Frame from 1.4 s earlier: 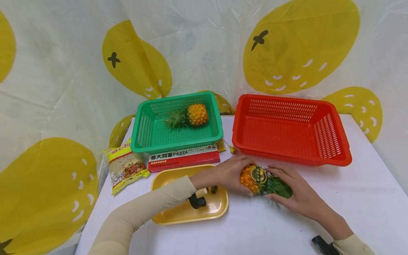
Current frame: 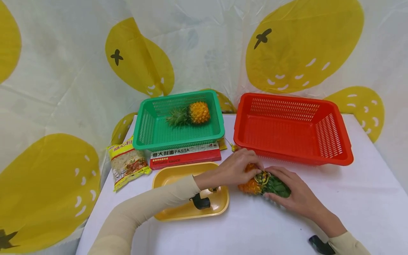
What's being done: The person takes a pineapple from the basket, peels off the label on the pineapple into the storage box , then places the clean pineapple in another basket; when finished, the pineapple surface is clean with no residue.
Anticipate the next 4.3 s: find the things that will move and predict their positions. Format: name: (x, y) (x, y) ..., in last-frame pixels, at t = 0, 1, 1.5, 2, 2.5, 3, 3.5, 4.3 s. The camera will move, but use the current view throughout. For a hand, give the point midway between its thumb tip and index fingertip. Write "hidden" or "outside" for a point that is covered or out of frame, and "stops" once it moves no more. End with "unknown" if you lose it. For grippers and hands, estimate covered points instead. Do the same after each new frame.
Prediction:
round black and yellow label sticker: (261, 177) (217, 175) (200, 185) (197, 190) stops
left hand: (266, 173) (221, 171) (204, 181) (201, 185) (199, 185) (205, 180) (246, 176) (263, 180)

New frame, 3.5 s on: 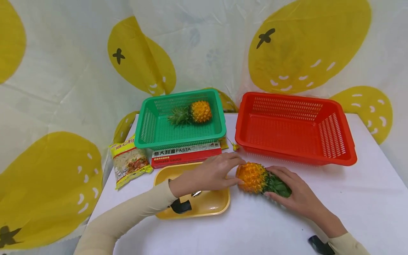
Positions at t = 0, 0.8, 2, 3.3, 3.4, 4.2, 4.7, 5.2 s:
small pineapple with long leafy crown: (263, 181) (265, 181) (263, 184) (262, 172) (255, 166) (196, 123) (193, 120) (189, 127)
left hand: (248, 175) (265, 180) (264, 184) (259, 172) (253, 167) (195, 124) (192, 121) (188, 126)
right hand: (271, 183) (277, 179) (342, 141) stops

